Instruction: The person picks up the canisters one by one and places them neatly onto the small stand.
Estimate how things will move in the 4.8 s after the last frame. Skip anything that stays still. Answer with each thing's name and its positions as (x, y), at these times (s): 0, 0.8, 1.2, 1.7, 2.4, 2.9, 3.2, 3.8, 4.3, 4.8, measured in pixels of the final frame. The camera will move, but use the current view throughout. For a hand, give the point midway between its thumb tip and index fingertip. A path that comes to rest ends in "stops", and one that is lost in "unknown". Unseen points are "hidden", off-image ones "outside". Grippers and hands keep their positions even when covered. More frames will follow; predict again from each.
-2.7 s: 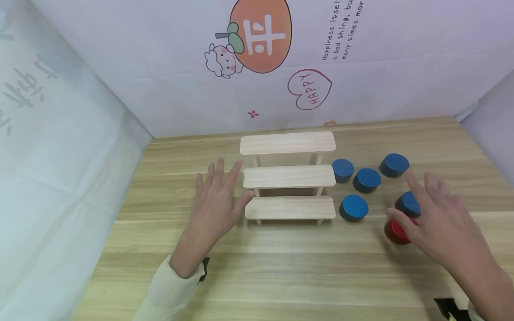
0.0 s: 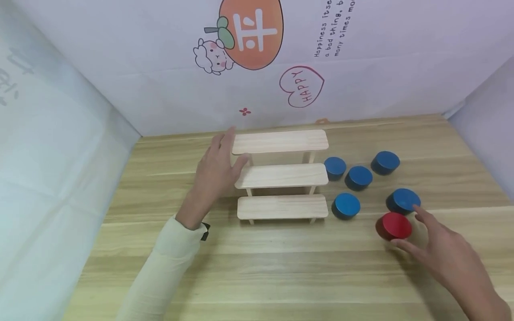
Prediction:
red round canister: (394, 227) (394, 227) (394, 227) (394, 227) (394, 227) (395, 225) (394, 220) (386, 205) (368, 183) (352, 175)
right hand: (409, 224) (411, 227) (409, 227) (404, 227) (401, 226) (402, 224) (401, 219) (393, 205) (377, 182) (360, 173)

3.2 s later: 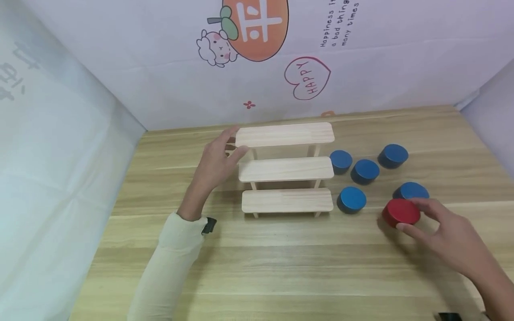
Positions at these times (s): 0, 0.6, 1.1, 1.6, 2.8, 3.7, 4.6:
red round canister: (401, 214) (394, 199) (376, 176) (360, 167) (309, 144) (279, 135) (260, 130)
right hand: (408, 213) (400, 199) (384, 176) (366, 167) (316, 145) (286, 135) (265, 129)

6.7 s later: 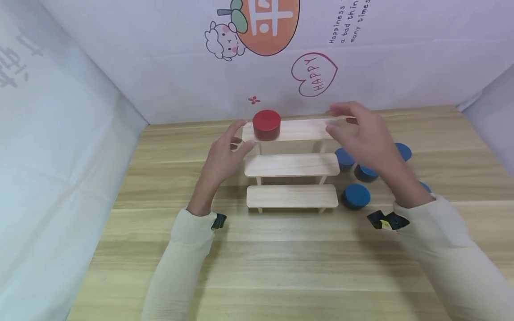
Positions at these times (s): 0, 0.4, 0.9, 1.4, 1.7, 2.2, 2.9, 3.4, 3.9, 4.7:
right hand: (334, 116) (345, 119) (361, 121) (384, 119) (391, 126) (405, 136) (429, 150) (433, 158) (435, 166) (439, 181)

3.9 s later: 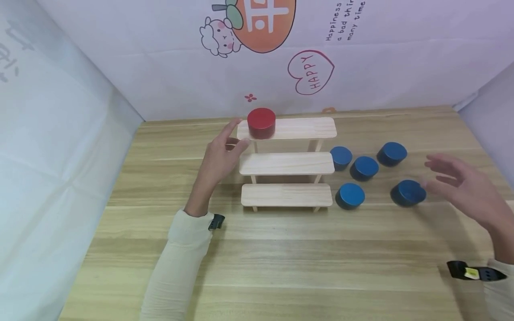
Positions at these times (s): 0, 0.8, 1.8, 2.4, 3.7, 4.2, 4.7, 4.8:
blue round canister: (409, 193) (409, 193) (409, 193) (412, 192) (403, 185) (393, 176) (386, 166) (384, 164)
right hand: (430, 166) (434, 181) (428, 187) (414, 189) (406, 184) (399, 174) (390, 166) (387, 164)

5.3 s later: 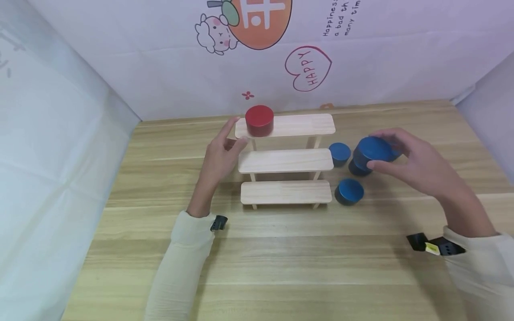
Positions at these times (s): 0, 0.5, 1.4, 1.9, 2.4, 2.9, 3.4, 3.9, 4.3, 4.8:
blue round canister: (373, 152) (367, 142) (345, 125) (335, 115) (322, 115) (313, 118) stops
right hand: (376, 149) (370, 139) (348, 122) (337, 112) (324, 110) (315, 114) (315, 115) (318, 118) (327, 119) (340, 125)

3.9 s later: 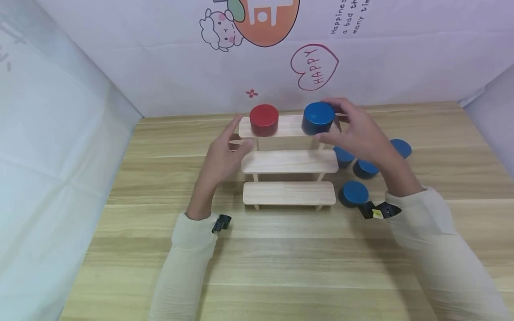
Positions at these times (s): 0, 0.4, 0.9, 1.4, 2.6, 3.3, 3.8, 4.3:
left hand: (252, 127) (251, 128) (251, 135) (250, 146) (255, 161) stops
right hand: (323, 118) (333, 119) (346, 125) (356, 131) (390, 137) (401, 138) (411, 139) (414, 143)

